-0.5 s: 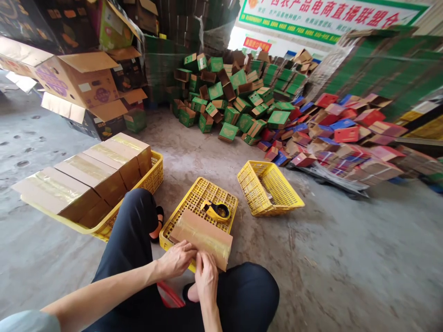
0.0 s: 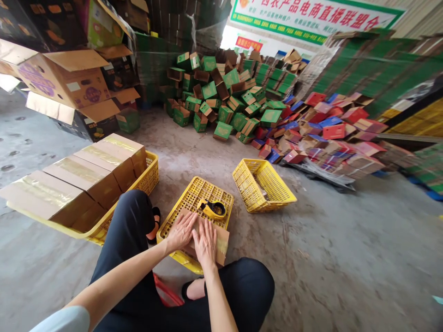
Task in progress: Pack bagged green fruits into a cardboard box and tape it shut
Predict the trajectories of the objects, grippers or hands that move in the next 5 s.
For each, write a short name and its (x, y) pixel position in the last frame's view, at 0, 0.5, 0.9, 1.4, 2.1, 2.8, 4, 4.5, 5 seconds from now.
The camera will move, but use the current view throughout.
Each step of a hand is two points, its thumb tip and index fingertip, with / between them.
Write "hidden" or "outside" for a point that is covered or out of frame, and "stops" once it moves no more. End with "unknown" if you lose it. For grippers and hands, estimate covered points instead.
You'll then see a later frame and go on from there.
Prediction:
left hand: (193, 230)/(198, 217) (194, 224)/(196, 213) (190, 225)/(195, 215) (185, 232)/(185, 217) (189, 250)/(194, 247) (181, 241)/(180, 224) (192, 220)/(192, 211) (184, 214)/(183, 212) (179, 212)/(182, 219)
right hand: (194, 232)/(200, 221) (212, 231)/(218, 225) (208, 232)/(215, 224) (202, 248)/(215, 241) (195, 251)/(190, 256) (204, 254)/(217, 245) (219, 231)/(225, 226) (232, 232)/(221, 238) (230, 239)/(219, 237)

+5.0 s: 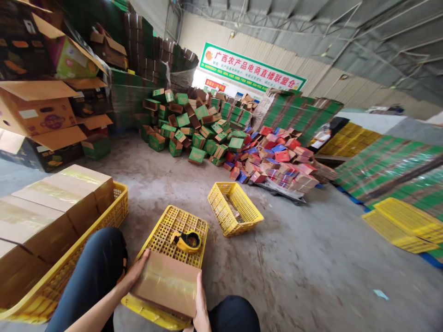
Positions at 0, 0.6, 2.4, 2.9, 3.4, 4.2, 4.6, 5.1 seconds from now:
taped brown cardboard box: (167, 284) (168, 274) (167, 280) (167, 281) (167, 281) (170, 280) (169, 273) (167, 268)
left hand: (145, 249)/(150, 256) (158, 260)/(159, 245) (155, 255)/(153, 254) (151, 252)/(148, 259) (151, 251)/(149, 259) (147, 252)/(147, 264) (157, 263)/(162, 245) (158, 275)/(168, 256)
right hand: (199, 272)/(189, 271) (188, 274)/(196, 265) (188, 271)/(189, 270) (188, 277)/(190, 282) (188, 284)/(194, 282) (179, 287)/(196, 270) (164, 283)/(176, 261) (175, 278)/(181, 257)

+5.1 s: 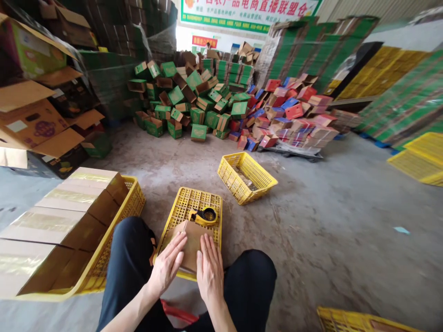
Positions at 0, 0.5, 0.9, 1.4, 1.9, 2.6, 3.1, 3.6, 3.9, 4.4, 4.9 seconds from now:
taped brown cardboard box: (190, 246) (183, 240) (196, 241) (196, 240) (188, 237) (176, 233) (178, 234) (195, 241) stops
left hand: (182, 253)/(188, 236) (172, 244)/(171, 227) (193, 258)/(195, 238) (195, 261)/(198, 243) (185, 240)/(189, 230) (183, 237)/(178, 219) (170, 231)/(170, 216) (174, 241)/(173, 229) (181, 250)/(175, 232) (183, 258)/(189, 241) (172, 256)/(175, 237)
right hand: (199, 253)/(201, 235) (197, 251)/(197, 239) (208, 257)/(213, 240) (198, 257)/(200, 239) (202, 236)/(204, 221) (193, 234)/(193, 224) unknown

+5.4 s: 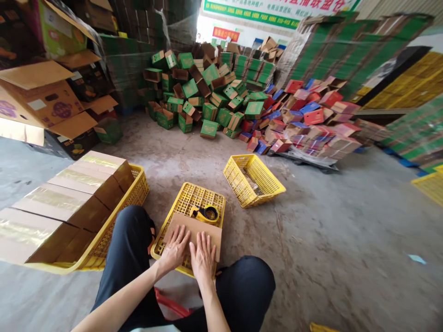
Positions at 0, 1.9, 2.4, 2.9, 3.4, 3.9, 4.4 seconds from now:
taped brown cardboard box: (194, 238) (191, 242) (195, 248) (195, 246) (188, 238) (183, 235) (201, 244)
left hand: (181, 248)/(189, 232) (167, 217)/(172, 222) unknown

